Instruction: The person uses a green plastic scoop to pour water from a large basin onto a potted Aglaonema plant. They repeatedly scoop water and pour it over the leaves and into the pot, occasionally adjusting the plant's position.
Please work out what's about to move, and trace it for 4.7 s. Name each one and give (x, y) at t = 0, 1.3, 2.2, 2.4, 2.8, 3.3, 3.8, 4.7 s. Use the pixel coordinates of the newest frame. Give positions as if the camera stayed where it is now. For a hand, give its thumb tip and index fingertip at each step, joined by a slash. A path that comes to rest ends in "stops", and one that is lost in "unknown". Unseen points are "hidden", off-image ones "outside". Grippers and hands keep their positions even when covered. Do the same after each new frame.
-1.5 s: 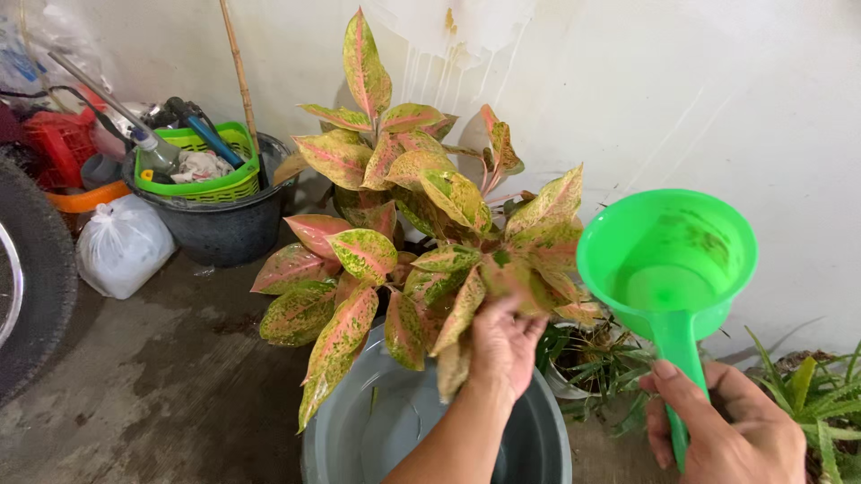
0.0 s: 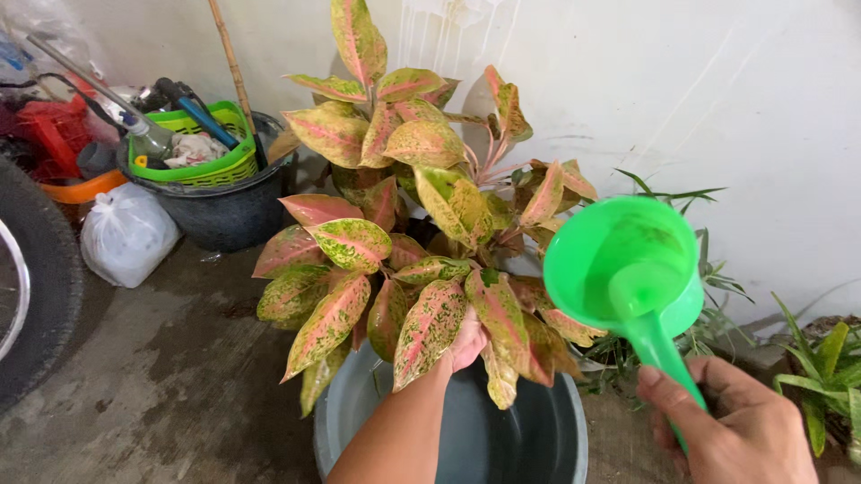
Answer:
green plastic scoop: (630, 280) (609, 268) (606, 275) (605, 271) (605, 274) (622, 259) (620, 256) (574, 246)
left hand: (481, 289)/(491, 282) (513, 301)/(501, 280) (503, 309)/(493, 289) (517, 317)/(514, 305) (508, 296)/(510, 301) (500, 307)/(513, 314) (488, 316)/(460, 293) (482, 346)/(489, 357)
right hand: (652, 378)/(663, 399) (613, 358)/(629, 375) (600, 363)/(618, 375) (599, 359)/(616, 369) (598, 356)/(617, 368) (606, 357)/(632, 358) (605, 359)/(631, 358) (563, 348)/(588, 344)

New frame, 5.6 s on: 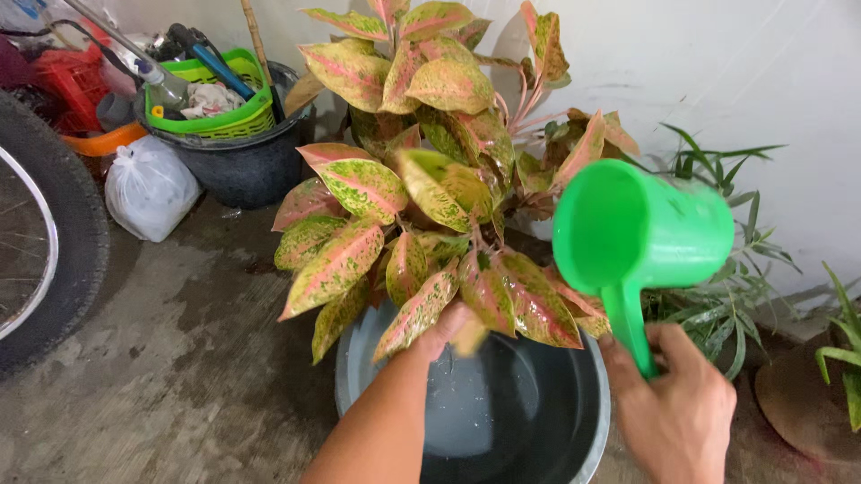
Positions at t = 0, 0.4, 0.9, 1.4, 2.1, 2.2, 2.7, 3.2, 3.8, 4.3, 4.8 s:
green plastic scoop: (638, 239) (569, 383) (523, 378) (511, 342) (459, 404) (473, 391) (544, 363) (704, 351) (667, 224) (643, 207) (577, 203)
large grey plastic basin: (474, 380) (474, 380) (496, 384) (501, 382) (498, 391) (491, 390) (469, 385) (438, 383) stops
left hand: (490, 301)/(481, 276) (410, 325)/(411, 307) (390, 301)/(381, 294) (455, 254)/(432, 249) (426, 252)/(403, 233) (408, 257)/(381, 225) (384, 305)/(363, 277) (506, 318)/(530, 306) (514, 259)/(523, 264) (520, 270)/(488, 264) (505, 270)/(493, 254)
right hand: (611, 344)/(638, 344) (559, 467)/(572, 468) (547, 467)/(548, 441) (562, 383)/(565, 376) (529, 461)/(510, 453) (541, 454)/(518, 441) (612, 465)/(589, 451) (678, 441)/(678, 439) (629, 330)/(635, 330) (620, 328)/(629, 326) (555, 323)/(574, 318)

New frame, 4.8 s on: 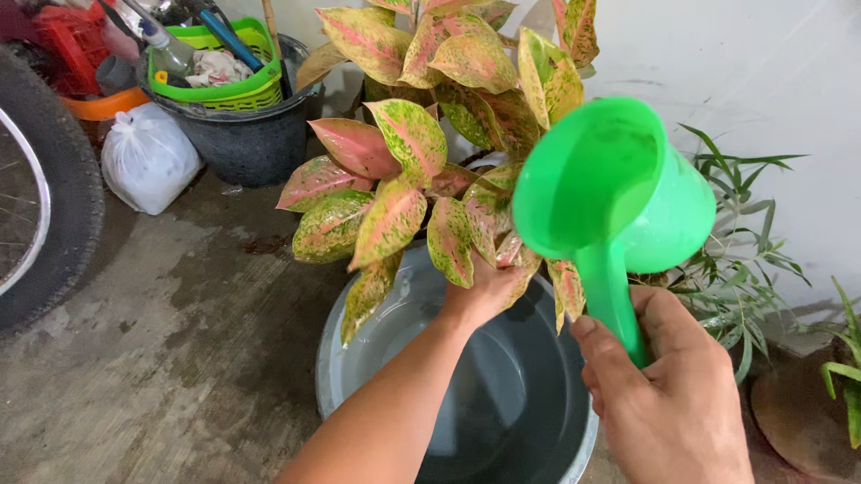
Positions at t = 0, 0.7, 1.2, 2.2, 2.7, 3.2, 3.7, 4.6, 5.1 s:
green plastic scoop: (612, 202) (631, 211) (627, 215) (598, 174) (592, 164) (603, 158) (617, 166) (617, 167) (621, 159)
left hand: (519, 270)/(506, 254) (526, 265)/(468, 236) (524, 268)/(466, 239) (474, 250)/(462, 226) (481, 248)/(476, 232) (488, 228)/(468, 203) (504, 231)/(501, 225) (505, 269)/(501, 261) (513, 251)/(521, 235)
right hand: (583, 322)/(600, 318) (600, 315)/(614, 311) (596, 316)/(608, 303) (568, 299)/(580, 292) (562, 280)/(582, 270) (574, 277)/(591, 262) (587, 293)/(614, 283) (585, 289)/(605, 273) (582, 295)/(609, 277)

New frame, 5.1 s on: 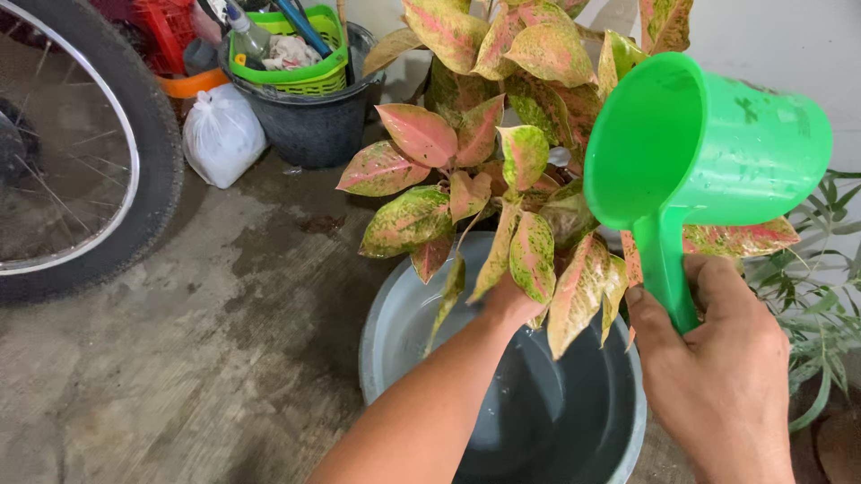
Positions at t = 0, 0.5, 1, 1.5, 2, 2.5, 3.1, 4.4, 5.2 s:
green plastic scoop: (701, 157) (736, 166) (789, 172) (805, 383) (580, 438) (536, 432) (471, 429) hidden hidden
left hand: (559, 249)/(569, 233) (570, 248)/(561, 233) (580, 271)/(580, 236) (653, 406)/(631, 369) (632, 425)/(650, 364) (588, 332)/(603, 270) (594, 312)/(595, 264) unknown
right hand: (641, 300)/(673, 285) (662, 304)/(692, 279) (689, 316)/(715, 292) outside/(718, 483) outside/(576, 483) outside/(538, 474) outside unknown

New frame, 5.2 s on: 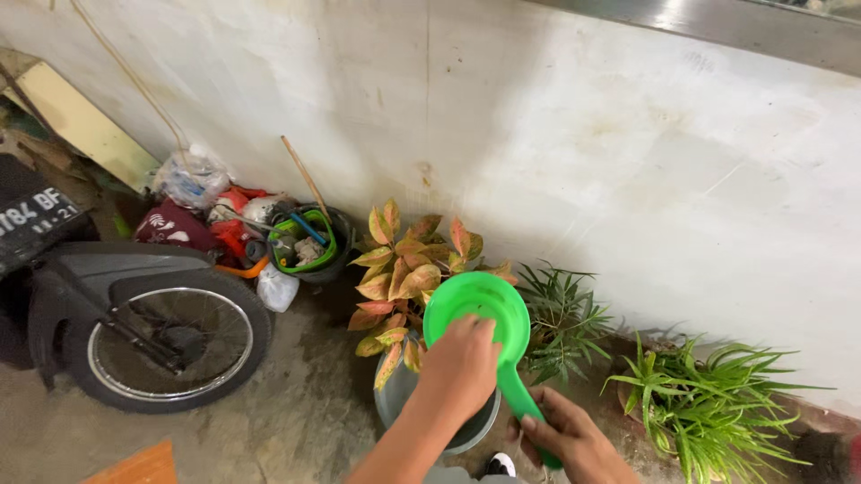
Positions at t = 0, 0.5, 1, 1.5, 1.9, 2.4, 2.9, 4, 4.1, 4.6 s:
green plastic scoop: (482, 329) (489, 359) (483, 358) (485, 343) (487, 340) (488, 348) (489, 351) (497, 326) (502, 321) (527, 329)
left hand: (495, 351)/(487, 339) (496, 347)/(494, 341) (495, 359)/(495, 357) (493, 341)/(498, 337) (470, 330)/(472, 317) (478, 376)/(482, 361) (491, 353)/(494, 349) (462, 340)/(452, 343) (462, 343)/(448, 345) (459, 340)/(452, 330)
right hand: (527, 422)/(519, 417) (539, 451)/(532, 435) (542, 431)/(533, 438) (520, 433)/(520, 440) (512, 425)/(516, 433) (521, 434)/(531, 445) (522, 431)/(528, 440) (518, 396)/(518, 409) (521, 391)/(518, 401) (546, 389)/(540, 396)

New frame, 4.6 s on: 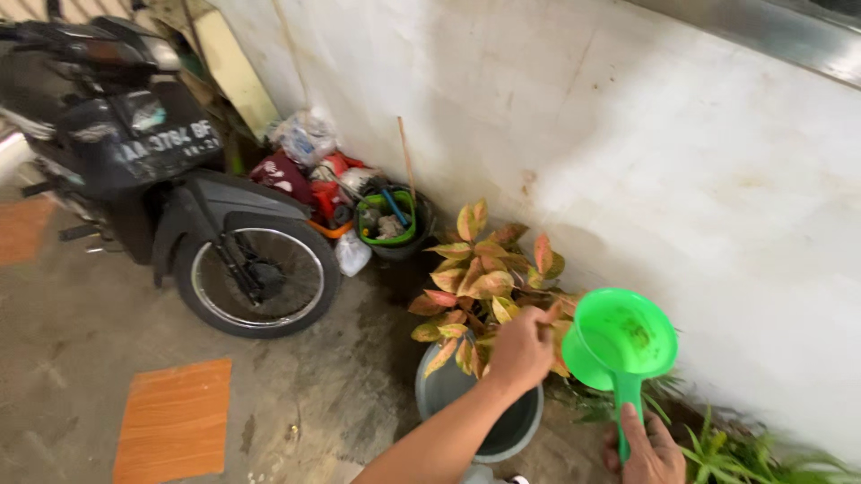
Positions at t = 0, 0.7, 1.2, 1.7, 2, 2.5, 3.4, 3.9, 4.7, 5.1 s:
green plastic scoop: (620, 343) (614, 353) (554, 390) (500, 446) (474, 450) (478, 411) (468, 377) (458, 434) (474, 433) (551, 362)
large grey plastic basin: (479, 399) (479, 399) (479, 399) (479, 399) (479, 399) (481, 381) (459, 369) (464, 391) (470, 395) (481, 334)
left hand: (553, 334)/(544, 323) (503, 355)/(500, 342) (497, 351)/(494, 329) (424, 432)/(419, 421) (416, 446)/(406, 444) (432, 404)/(414, 395) (430, 387)/(422, 373) (426, 388)/(420, 391) (425, 362)/(422, 356) (447, 293)/(445, 289)
right hand: (630, 405)/(618, 411) (590, 409)/(595, 408) (556, 443)/(555, 448) (505, 464)/(510, 463) (487, 458)/(492, 452) (486, 436)/(486, 419) (493, 406)/(490, 396) (480, 468)/(474, 459) (511, 437)/(509, 443) (541, 380)/(538, 384)

